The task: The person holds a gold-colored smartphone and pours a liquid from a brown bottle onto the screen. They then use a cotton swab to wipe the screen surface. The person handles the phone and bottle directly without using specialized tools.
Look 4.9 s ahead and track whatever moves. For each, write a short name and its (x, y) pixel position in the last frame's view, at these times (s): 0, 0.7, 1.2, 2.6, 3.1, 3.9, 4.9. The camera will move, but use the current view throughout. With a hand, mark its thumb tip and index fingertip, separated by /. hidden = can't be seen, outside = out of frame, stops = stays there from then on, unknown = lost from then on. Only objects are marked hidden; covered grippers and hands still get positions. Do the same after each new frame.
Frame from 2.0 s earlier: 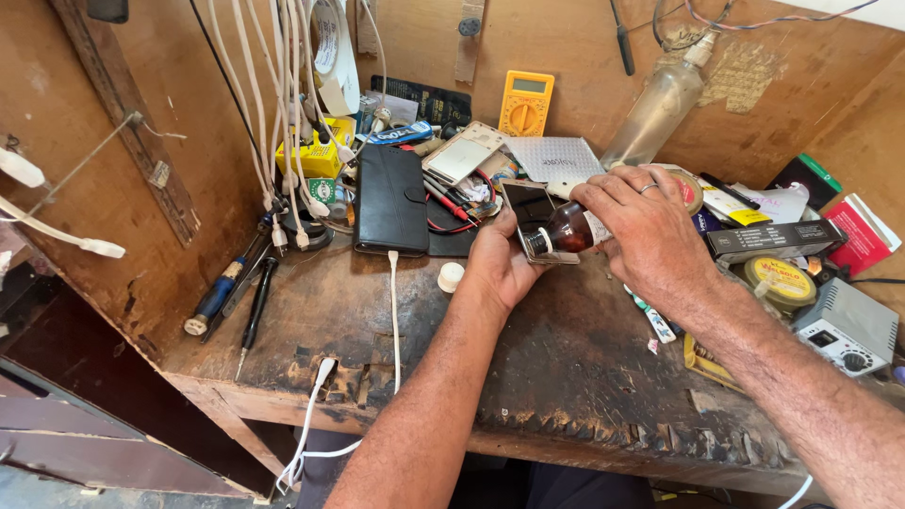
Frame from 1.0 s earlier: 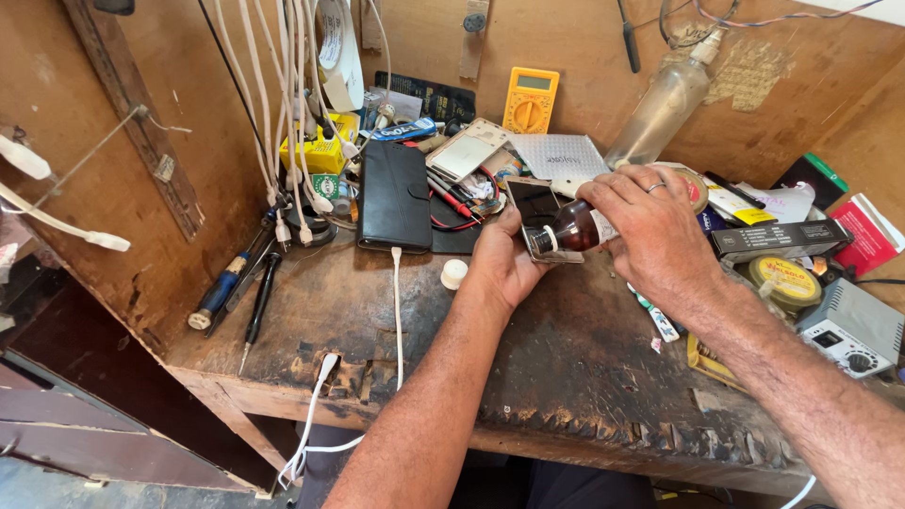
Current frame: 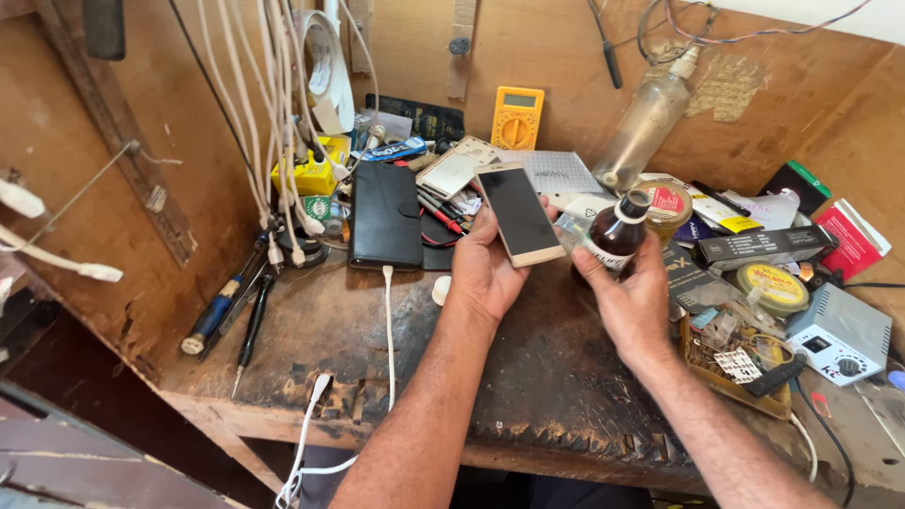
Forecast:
gold smartphone: (519, 215) (514, 212) (511, 217) (517, 237) stops
left hand: (489, 202)/(516, 183) (489, 201)/(508, 180) (484, 203)/(508, 183) (482, 219)/(503, 208) (491, 222)/(507, 216) stops
right hand: (578, 254)/(610, 228) (580, 256)/(614, 228) (583, 255)/(614, 232) (613, 291)/(624, 224) (608, 278)/(615, 213) (612, 272)/(612, 208) (594, 287)/(603, 217)

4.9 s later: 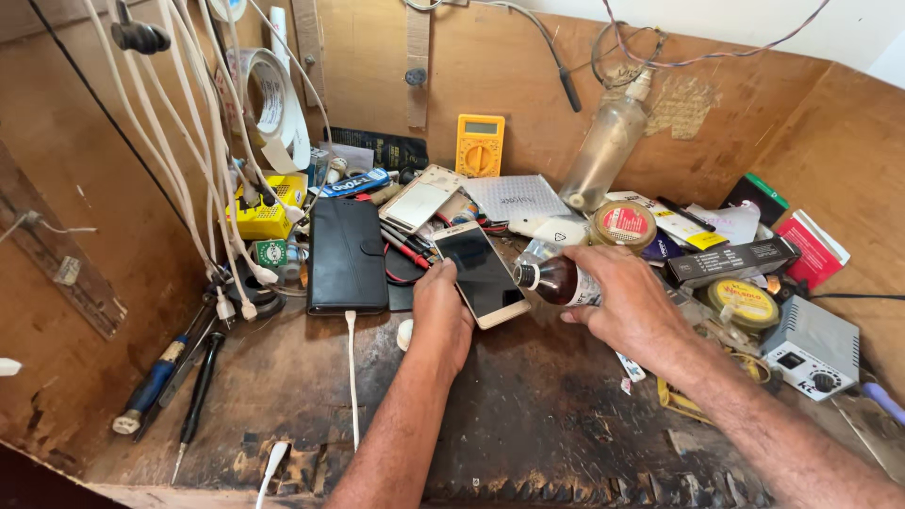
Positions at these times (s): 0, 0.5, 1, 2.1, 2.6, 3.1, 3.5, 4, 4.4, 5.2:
gold smartphone: (481, 274) (481, 275) (482, 275) (484, 279) (488, 281) (491, 283) (492, 284) stops
brown bottle with white label: (566, 281) (574, 276) (570, 279) (565, 273) (563, 271) (566, 264) (564, 259) (566, 245) (563, 236) (567, 235)
left hand: (448, 260)/(464, 250) (449, 261)/(466, 253) (450, 261)/(467, 254) (449, 264)/(468, 261) (452, 265)/(471, 260) (457, 264)/(480, 263) (460, 263)/(473, 254) (461, 262)/(471, 253) stops
right hand: (561, 320)/(564, 247) (573, 317)/(574, 250) (576, 314)/(569, 252) (563, 309)/(563, 248) (563, 309)/(565, 246) (564, 301)/(567, 238) (562, 296)/(569, 232) (563, 281)/(570, 221) (557, 274)/(568, 205) (564, 273)/(574, 210)

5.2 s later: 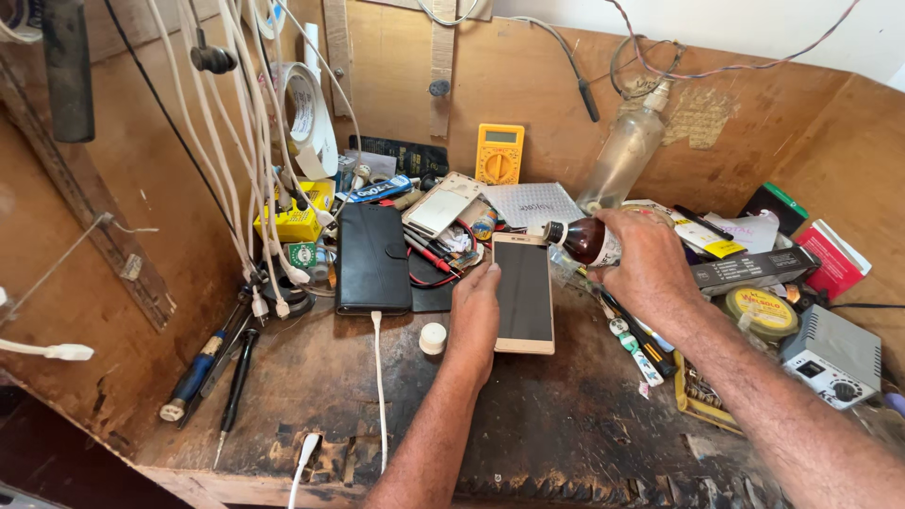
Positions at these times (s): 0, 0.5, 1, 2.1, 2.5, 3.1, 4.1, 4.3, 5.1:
gold smartphone: (522, 293) (522, 294) (525, 294) (520, 290) (519, 287) (541, 296) stops
brown bottle with white label: (591, 242) (583, 237) (580, 234) (596, 255) (600, 247) (579, 234) (575, 234) (574, 238) (566, 253)
left hand: (492, 265)/(499, 262) (493, 266)/(505, 264) (498, 268)/(509, 270) (491, 265)/(498, 261) (483, 263)/(504, 252) (513, 263)/(556, 265) (521, 271)/(564, 278) (515, 267)/(560, 275) (486, 254)/(554, 266)
right hand: (588, 279)/(598, 218) (584, 270)/(587, 213) (582, 267)/(585, 210) (595, 289)/(602, 229) (590, 286)/(605, 221) (587, 268)/(584, 210) (589, 260)/(577, 207) (582, 268)/(577, 211) (574, 286)/(570, 222)

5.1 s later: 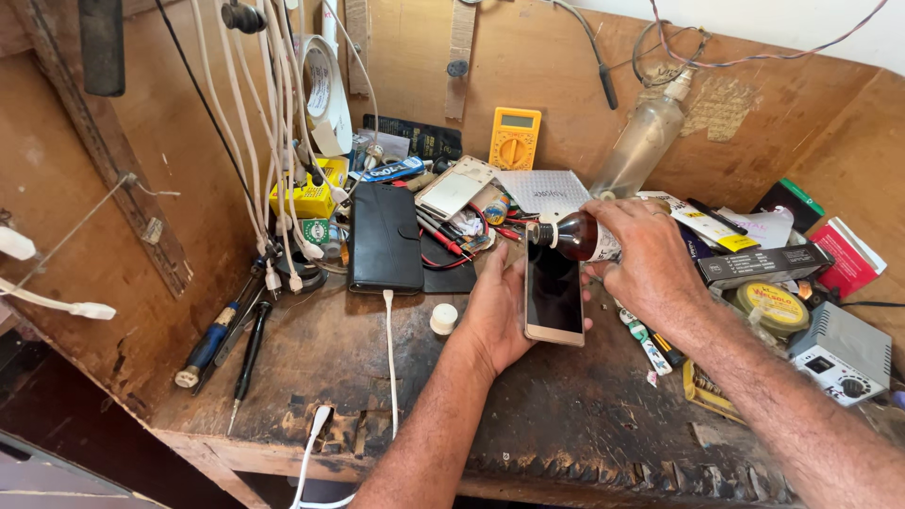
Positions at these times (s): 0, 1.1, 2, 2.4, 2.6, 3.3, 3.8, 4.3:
gold smartphone: (554, 286) (533, 270) (534, 273) (537, 276) (541, 279) (530, 289) stops
brown bottle with white label: (584, 238) (615, 242) (611, 233) stops
small white and blue swab-like tool: hidden hidden (637, 288) (637, 288) (634, 286) (677, 262) (613, 263) (592, 249)
left hand: (502, 237)/(569, 252) (500, 235)/(549, 235) (503, 239)/(549, 237) (502, 239)/(553, 241) (504, 237)/(559, 242) (486, 231)/(549, 250) (498, 223)/(559, 253) (503, 224)/(560, 257)
right hand: (589, 272)/(589, 207) (579, 257)/(610, 238) (650, 265)/(680, 242) (649, 297)/(658, 295) (633, 295)/(651, 298) (692, 268)/(696, 269) (601, 254)/(598, 260) (593, 253)/(599, 240)

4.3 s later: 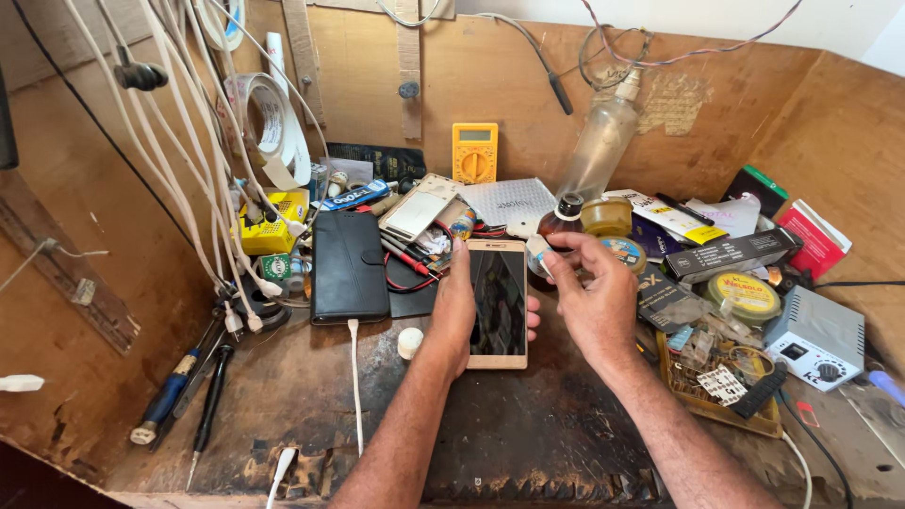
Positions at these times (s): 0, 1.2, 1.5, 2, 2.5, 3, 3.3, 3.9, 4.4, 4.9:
gold smartphone: (496, 304) (497, 309) (497, 311) (497, 312) (498, 312) (499, 312) (496, 321) (496, 321) (498, 324) (501, 327)
brown bottle with white label: (559, 235) (559, 235) (559, 235) (559, 235) (559, 235) (559, 235) (559, 235) (559, 235) (545, 233) (537, 222)
small white and blue swab-like tool: (543, 256) (542, 257) (541, 256) (541, 256) (537, 251) (557, 270) (538, 262) (598, 257) (580, 242) (565, 256)
right hand: (547, 259)/(553, 245) (545, 261)/(545, 241) (546, 262)/(546, 244) (549, 264)/(545, 248) (543, 258)/(543, 238) (560, 263)/(560, 241) (537, 275)/(542, 248) (543, 268)/(605, 246) (529, 259)/(556, 237) (528, 236)/(577, 214)

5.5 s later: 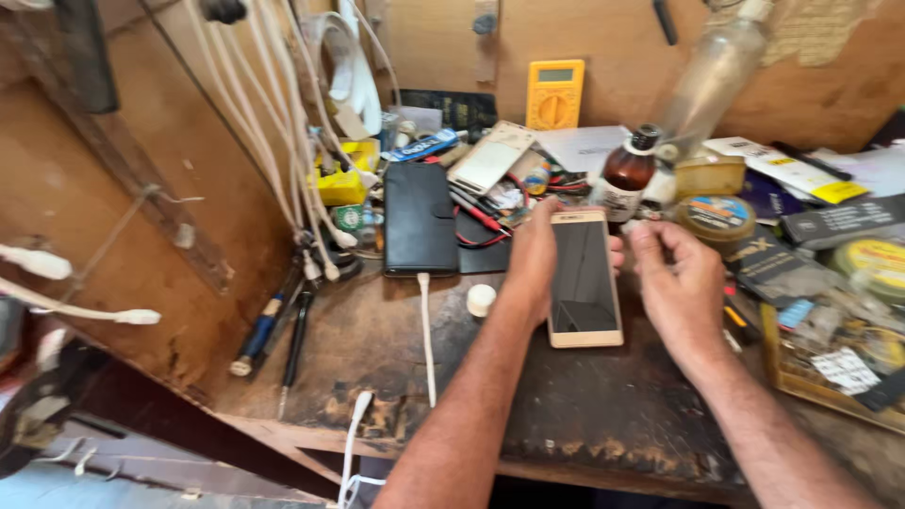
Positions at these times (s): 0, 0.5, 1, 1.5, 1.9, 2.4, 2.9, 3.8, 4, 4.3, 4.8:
right hand: (639, 229)/(632, 232) (629, 221)/(632, 214) (621, 219)/(619, 212) (620, 221)/(616, 214) (621, 222)/(619, 214) (620, 221)/(618, 213) (618, 225)/(617, 221) (617, 229)/(614, 230) stops

